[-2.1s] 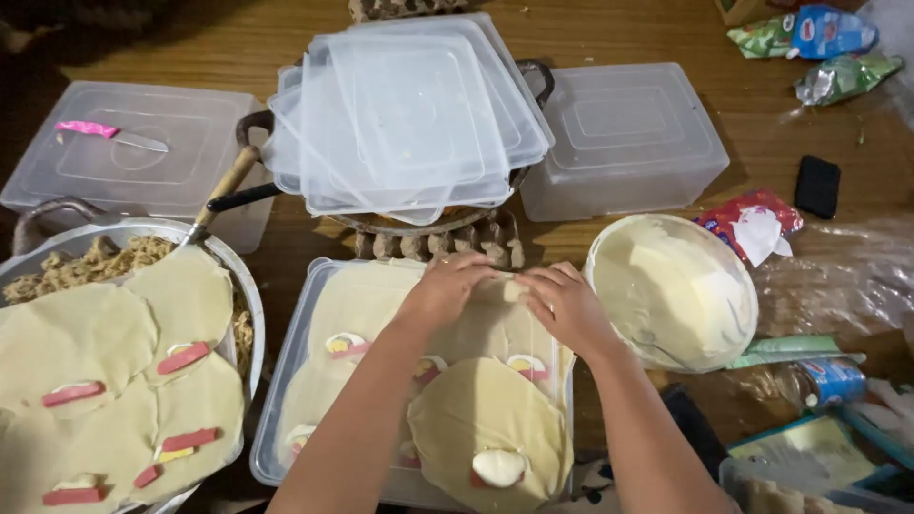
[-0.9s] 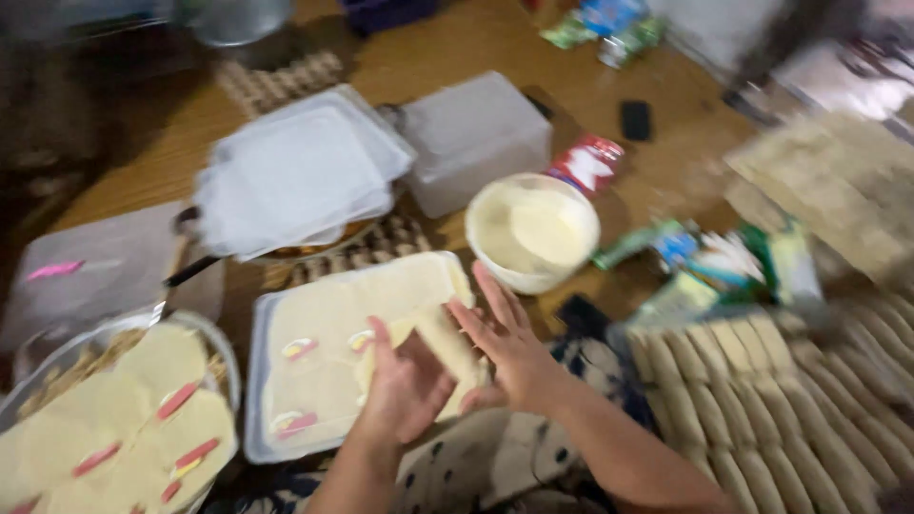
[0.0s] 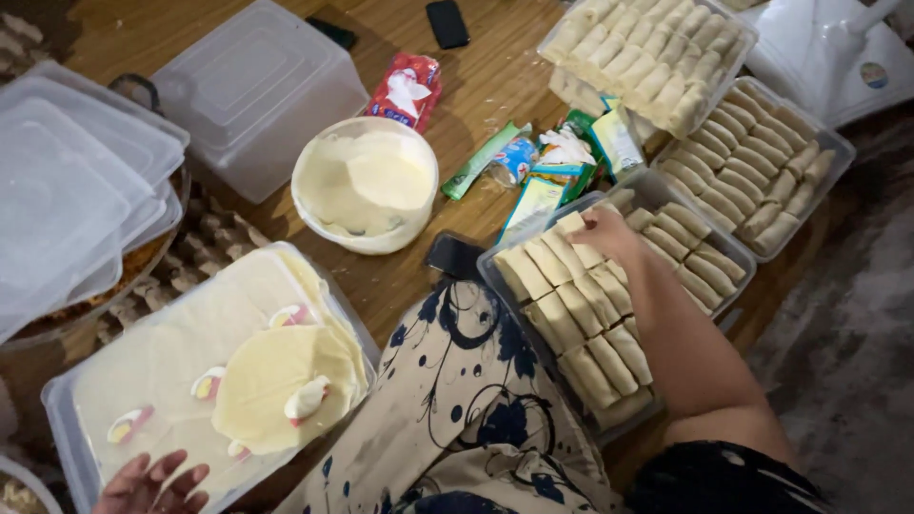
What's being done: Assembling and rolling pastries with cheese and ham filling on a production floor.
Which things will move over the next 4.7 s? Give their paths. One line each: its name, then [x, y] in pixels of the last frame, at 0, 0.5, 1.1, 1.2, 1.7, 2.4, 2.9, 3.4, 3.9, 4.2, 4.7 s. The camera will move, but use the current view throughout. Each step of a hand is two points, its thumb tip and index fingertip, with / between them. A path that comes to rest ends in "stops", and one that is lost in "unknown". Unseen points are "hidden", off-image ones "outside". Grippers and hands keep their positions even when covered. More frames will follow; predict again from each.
pastry wrapper with ham and mayonnaise filling: [288, 387] [288, 387] [271, 393] [269, 396] [248, 389] [275, 376] [271, 376] [257, 381] [261, 379] [257, 372] [252, 369]
left hand: [146, 458]/[182, 456] [213, 437]/[196, 423] [288, 448]/[280, 441] [281, 441]/[276, 439] [253, 433]/[249, 437] [265, 446]/[265, 434] [321, 438]/[296, 396] [268, 424]/[251, 403] [269, 421]/[256, 402] [239, 394]/[226, 383] [190, 380]/[190, 376]
right hand: [568, 236]/[593, 230] [546, 234]/[565, 225] [322, 405]/[324, 404] [309, 396]/[313, 394] [272, 423]/[256, 422] [335, 369]/[333, 365] [322, 367]/[318, 366] [288, 399]/[278, 400] [289, 410]/[268, 393] [260, 380]/[249, 376] [193, 332]/[185, 341]

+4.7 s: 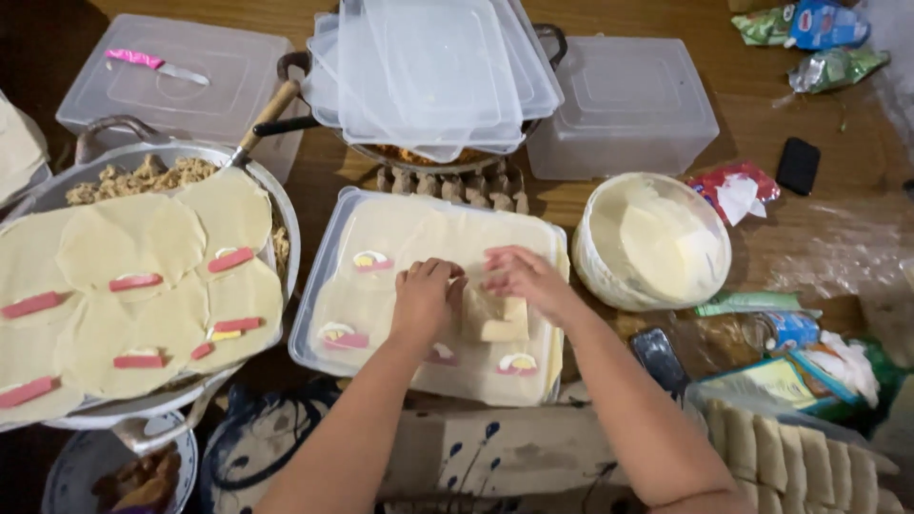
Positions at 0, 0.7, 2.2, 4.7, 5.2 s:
pastry wrapper with ham and mayonnaise filling: [494, 311] [492, 303] [500, 273] hidden hidden
left hand: [461, 282]/[457, 277] [472, 305]/[458, 284] [473, 288]/[475, 253] [362, 286]/[343, 276] [317, 284]/[298, 294]
right hand: [512, 258]/[489, 255] [511, 262]/[501, 258] [516, 286]/[507, 263] [780, 408]/[799, 379] [551, 354]/[554, 342]

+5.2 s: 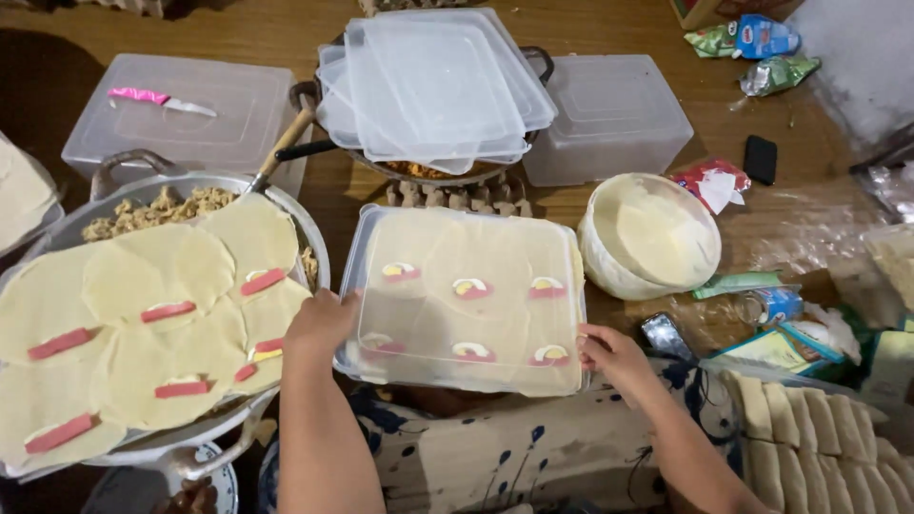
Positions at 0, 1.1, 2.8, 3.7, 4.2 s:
clear plastic lid: [464, 300] [459, 108] [442, 105] stops
tray of six wrappers with ham: [154, 331] [154, 331] [144, 292] [502, 321] [482, 305]
left hand: [359, 294]/[335, 308] [105, 302]/[110, 299] outside [374, 279]/[370, 297] [379, 257]/[370, 272]
right hand: [582, 342]/[581, 332] [535, 167]/[523, 169] [293, 311]/[275, 292] [644, 381]/[609, 362] [601, 365]/[581, 350]

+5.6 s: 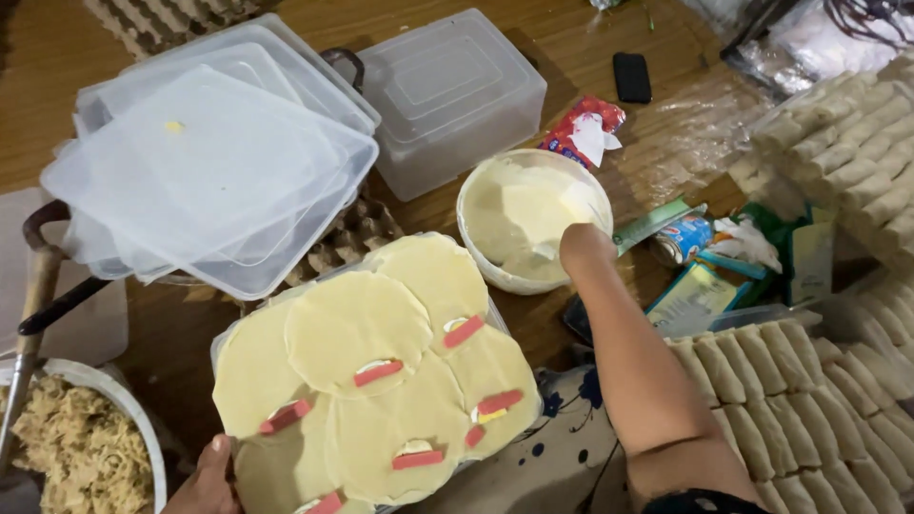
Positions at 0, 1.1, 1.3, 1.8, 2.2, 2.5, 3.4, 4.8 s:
metal spoon: [551, 250] [500, 245] [510, 237] [392, 364] [396, 360] [407, 342] [493, 243] [495, 310]
left hand: [220, 433]/[237, 477] [94, 487]/[72, 473] [119, 467]/[101, 465] [131, 439]/[108, 437] [140, 436]/[125, 431] [145, 434]/[130, 429] [171, 406]/[170, 407] [159, 428]/[153, 422]
right hand: [575, 257]/[572, 260] [518, 254]/[521, 256] [533, 249]/[532, 257] [430, 364]/[422, 363] [432, 358]/[431, 361] [443, 344]/[439, 341] [510, 245]/[513, 250] [534, 327]/[532, 324]

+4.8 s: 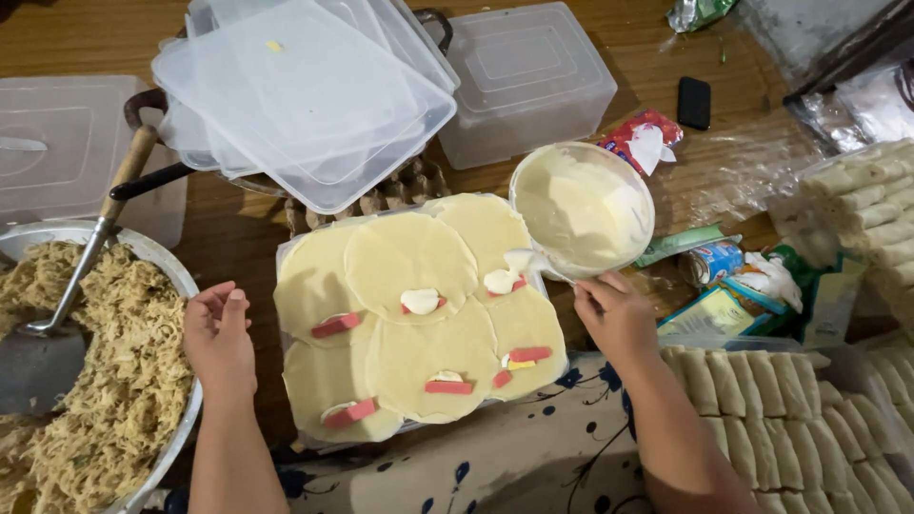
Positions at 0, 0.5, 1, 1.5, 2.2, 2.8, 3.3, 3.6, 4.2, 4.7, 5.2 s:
metal spoon: [544, 267] [545, 275] [540, 241] [537, 217] [574, 331] [613, 262] [539, 230] [540, 218] [538, 290] [514, 375] [566, 239]
left hand: [237, 294]/[232, 288] [237, 292]/[233, 289] [239, 287]/[238, 285] [236, 284]/[236, 283] [224, 295]/[223, 295] [224, 295]/[222, 292] [231, 290]/[231, 288] [227, 290]/[229, 289] [219, 295]/[215, 293] [210, 299]/[207, 295] [222, 295]/[221, 292]
right hand: [578, 288]/[575, 287] [577, 287]/[574, 285] [580, 243]/[588, 241] [548, 222]/[550, 229] [606, 353]/[599, 345] [635, 280]/[631, 288] [561, 231]/[563, 235] [558, 226]/[552, 234] [572, 303]/[566, 296] [557, 397]/[547, 389] [579, 244]/[590, 243]

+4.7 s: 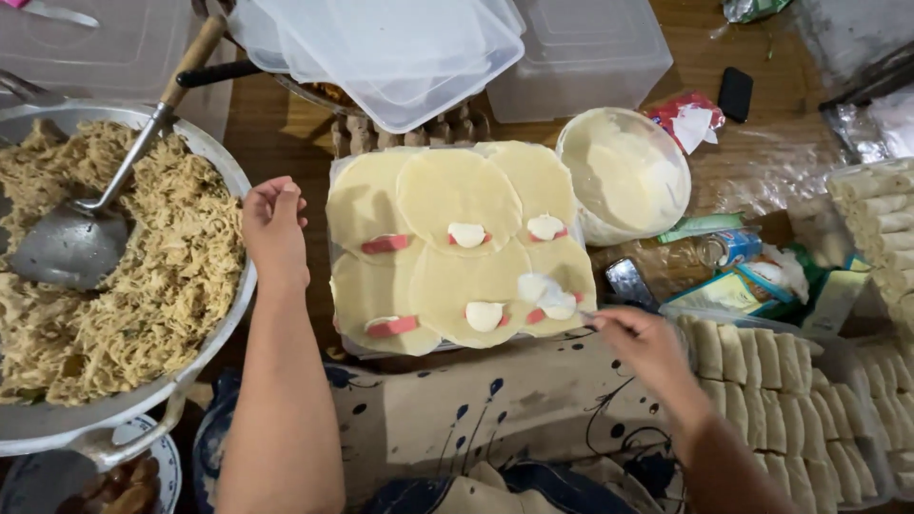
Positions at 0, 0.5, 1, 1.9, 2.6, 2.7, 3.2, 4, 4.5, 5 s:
metal spoon: [564, 303] [600, 203] [578, 174] [417, 232] [599, 192] [592, 189] [578, 179] [494, 267] [423, 327] [434, 297]
left hand: [291, 190]/[288, 186] [299, 190]/[297, 188] [299, 187]/[301, 185] [269, 191]/[271, 187] [287, 191]/[289, 187] [292, 186]/[294, 186] [295, 187]/[297, 185] [274, 193]/[272, 190] [262, 194]/[264, 189] [260, 193]/[264, 189]
right hand: [605, 324]/[594, 317] [613, 209]/[623, 210] [593, 180]/[587, 190] [449, 250]/[442, 245] [621, 199]/[622, 198] [611, 196]/[611, 198] [594, 186]/[592, 197] [532, 285]/[522, 275] [457, 339]/[447, 334] [469, 317]/[458, 314]

